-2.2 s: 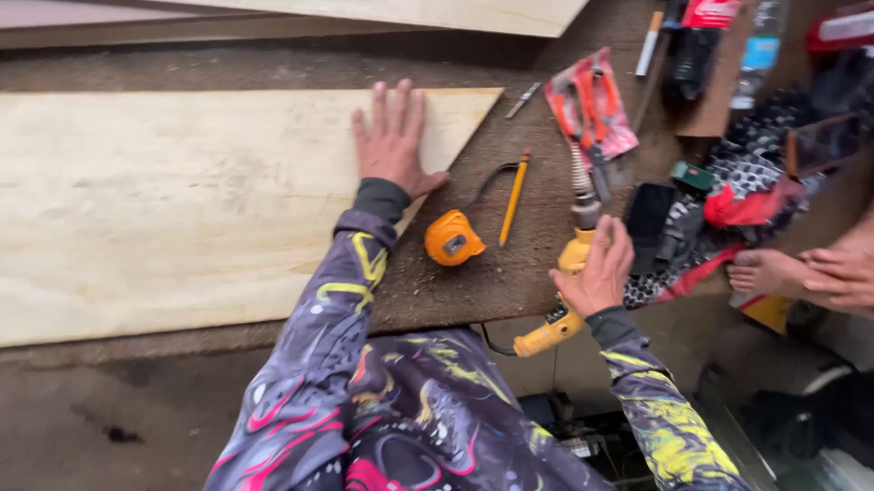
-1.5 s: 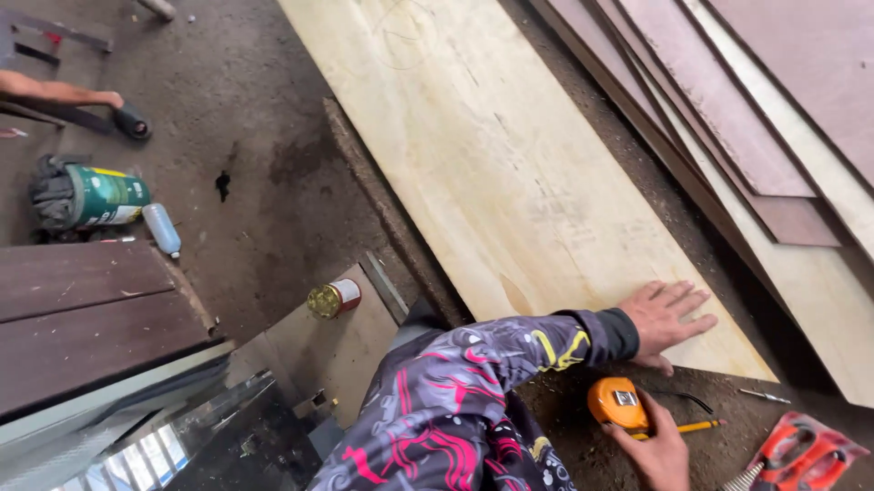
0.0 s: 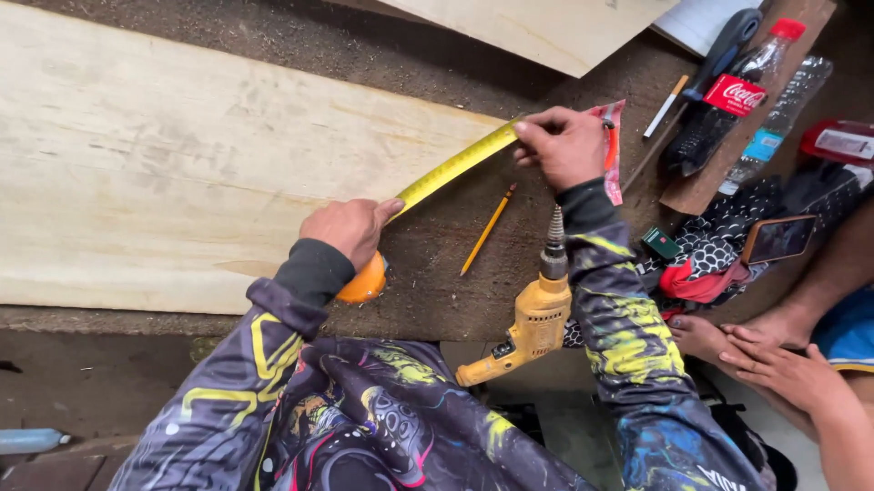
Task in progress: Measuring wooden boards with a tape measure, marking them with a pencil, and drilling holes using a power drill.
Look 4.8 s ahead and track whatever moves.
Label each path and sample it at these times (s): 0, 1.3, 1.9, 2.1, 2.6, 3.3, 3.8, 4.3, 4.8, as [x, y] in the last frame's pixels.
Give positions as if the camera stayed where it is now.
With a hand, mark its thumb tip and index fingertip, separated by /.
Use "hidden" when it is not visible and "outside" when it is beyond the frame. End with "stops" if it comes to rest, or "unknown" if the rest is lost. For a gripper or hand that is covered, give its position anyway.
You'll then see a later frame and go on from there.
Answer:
orange tape measure: [361, 277] [369, 279] [368, 277] [368, 276] [367, 275] [351, 295] [233, 420] [262, 386] [252, 400]
yellow pencil: [488, 230] [466, 167] [488, 135] [485, 137] [486, 141] [494, 127] [287, 270] [299, 276] [343, 298]
left hand: [400, 199]/[373, 234] [380, 209]/[365, 234] [382, 209]/[363, 232] [384, 206]/[363, 232] [385, 207]/[363, 230] [393, 227]/[376, 271] [248, 356]/[258, 369] [276, 327]/[279, 345] [269, 352]/[271, 359]
right hand: [518, 128]/[522, 125] [442, 197]/[449, 185] [433, 166]/[447, 167] [434, 163]/[451, 164] [433, 166]/[450, 166] [429, 150]/[446, 148] [270, 299]/[270, 291] [291, 290]/[293, 282] [325, 282]/[316, 280]

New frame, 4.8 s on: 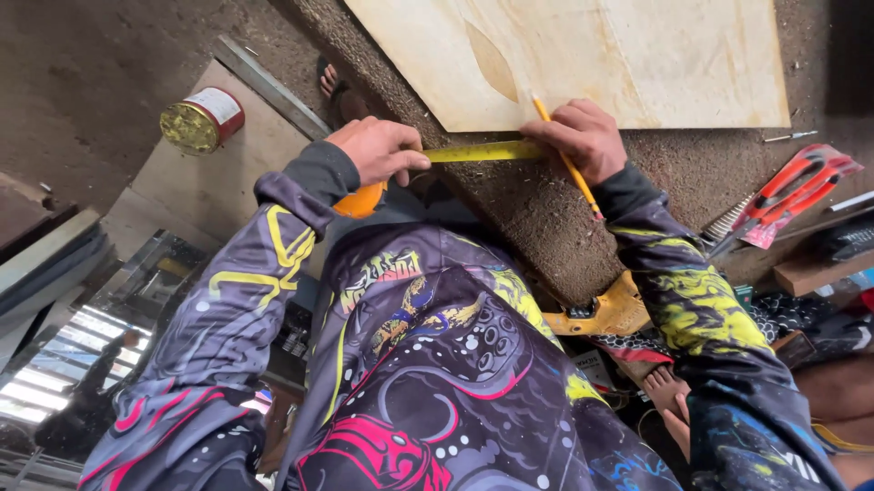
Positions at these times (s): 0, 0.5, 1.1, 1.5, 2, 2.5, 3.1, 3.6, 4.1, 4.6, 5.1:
orange tape measure: [359, 198] [380, 192] [383, 189] [386, 190] [390, 188] [389, 188] [390, 187] [344, 206] [428, 22] outside outside
yellow pencil: [567, 160] [622, 136] [590, 122] [598, 122] [597, 127] [606, 134] [610, 131] [683, 91] [661, 104] [611, 167] [521, 189]
left hand: [427, 160]/[414, 170] [438, 139]/[406, 164] [444, 141]/[410, 164] [443, 140]/[420, 166] [445, 137]/[419, 168] [445, 134]/[421, 167] [444, 137]/[423, 167] [437, 178]/[401, 178] [511, 76]/[476, 43] [525, 60]/[505, 10] [511, 60]/outside
right hand: [530, 135]/[525, 125] [602, 109]/[573, 68] [527, 122]/[534, 113] [534, 123]/[543, 121] [538, 127]/[546, 128] [544, 125]/[556, 130] [547, 123]/[557, 128] [638, 71]/[640, 84] [637, 56]/[624, 76] [631, 107]/[628, 102] [528, 131]/[527, 135]

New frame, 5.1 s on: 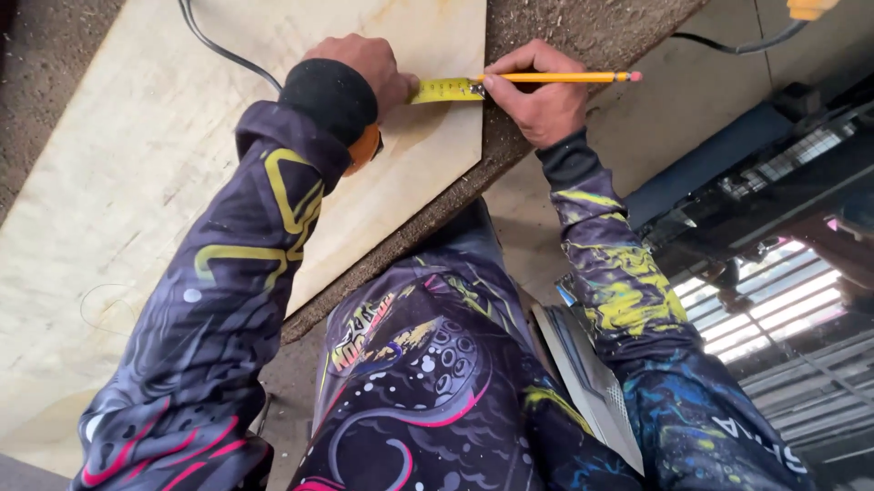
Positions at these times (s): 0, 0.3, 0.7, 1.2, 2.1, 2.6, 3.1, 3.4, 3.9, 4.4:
orange tape measure: [362, 147] [363, 144] [361, 146] [363, 149] outside outside outside outside outside [141, 94]
yellow pencil: [557, 78] [555, 72] [552, 80] [552, 80] outside outside outside outside outside outside
left hand: [421, 80]/[373, 92] [419, 76]/[374, 88] [420, 79]/[372, 87] [419, 79]/[375, 92] outside outside outside outside outside outside
right hand: [489, 71]/[493, 73] [488, 67]/[494, 70] [487, 69]/[491, 71] [486, 68]/[491, 71] outside outside outside outside outside outside

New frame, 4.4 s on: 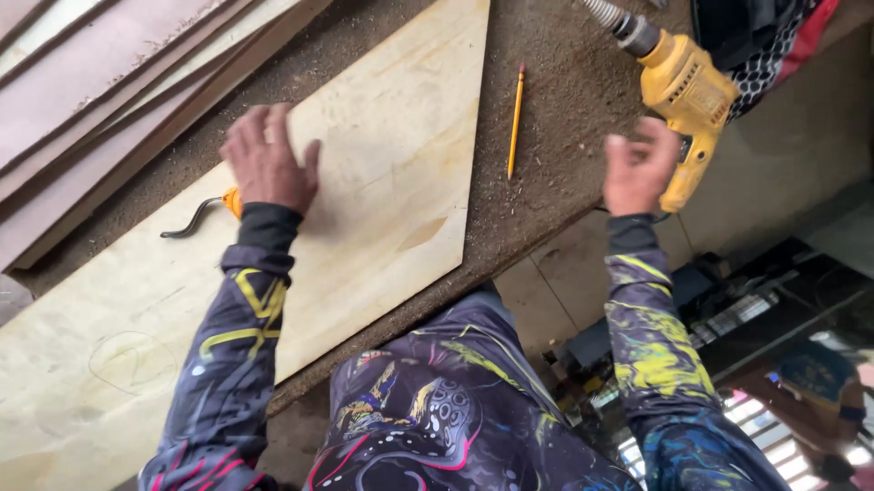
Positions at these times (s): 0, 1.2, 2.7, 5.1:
yellow power drill: [687, 93] [757, 68] [633, 91] [513, 14]
left hand: [313, 146]/[284, 104] [472, 87]/[446, 27] [458, 90]/[427, 29] outside
right hand: [613, 137]/[649, 120] [806, 128]/[727, 122] [735, 124]/[656, 23] unknown

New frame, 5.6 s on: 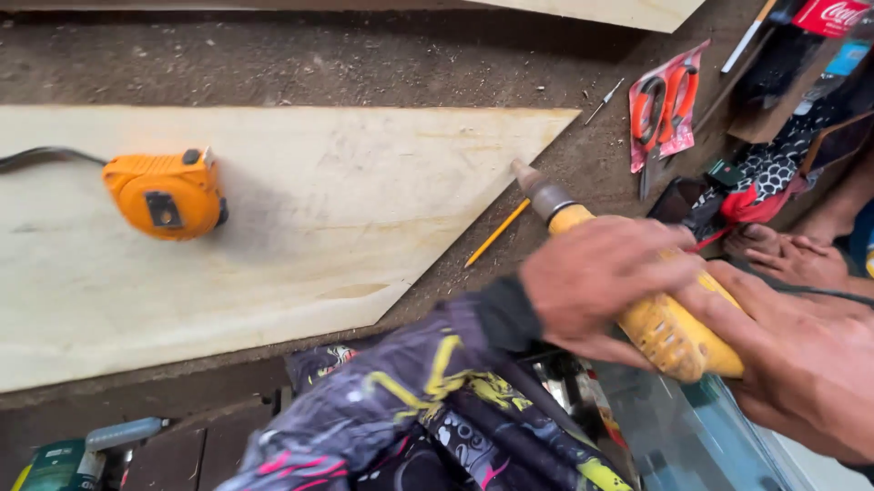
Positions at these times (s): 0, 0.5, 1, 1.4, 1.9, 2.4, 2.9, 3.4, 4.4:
yellow power drill: [642, 293] [711, 377] [550, 435] [503, 449] [493, 446] [481, 450] [463, 446] [457, 435] [463, 425]
left hand: [650, 372]/[676, 258] [367, 326]/[400, 254] [386, 303]/[372, 241] [413, 289]/[394, 227] [411, 283]/[394, 224] [411, 283]/[394, 226] [377, 278]/[392, 228] outside/[516, 465] outside/[498, 435]
right hand: [748, 385]/[670, 283] [731, 470]/[762, 358] outside/[588, 425] outside/[540, 433] outside/[533, 426] outside/[513, 425] outside/[492, 418] outside/[514, 428] [506, 482]/[506, 430]

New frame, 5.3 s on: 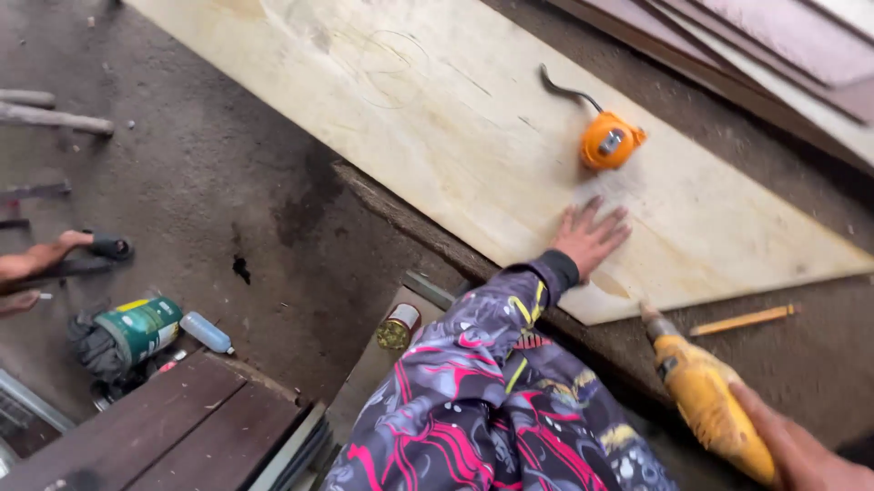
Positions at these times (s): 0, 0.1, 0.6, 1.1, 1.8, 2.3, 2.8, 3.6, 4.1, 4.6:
long pale plywood board with angled end: [478, 136] [478, 136] [478, 136] [478, 136] [478, 136] [491, 135] [411, 106] [106, 91] outside outside
orange tape measure: [609, 142] [609, 142] [609, 142] [609, 142] [745, 378] [733, 361] [733, 361] hidden hidden hidden
yellow power drill: [710, 400] [721, 415] [777, 459] [741, 413] [744, 410] [776, 419] [776, 419] hidden hidden hidden
left hand: [600, 258]/[631, 230] [588, 251]/[621, 225] [623, 333]/[652, 279] [579, 220]/[595, 178] [697, 386]/[755, 376] [465, 229]/[424, 230] [396, 225]/[396, 171] [9, 98]/[16, 81] [52, 57]/[62, 26] outside
right hand: outside/[749, 386] outside/[769, 405] outside/[757, 452] [694, 430]/[710, 417] [699, 440]/[715, 438] [713, 390]/[759, 385] [676, 310]/[692, 292] [304, 158]/[300, 184] [359, 46]/[372, 30] [322, 43]/[324, 50]

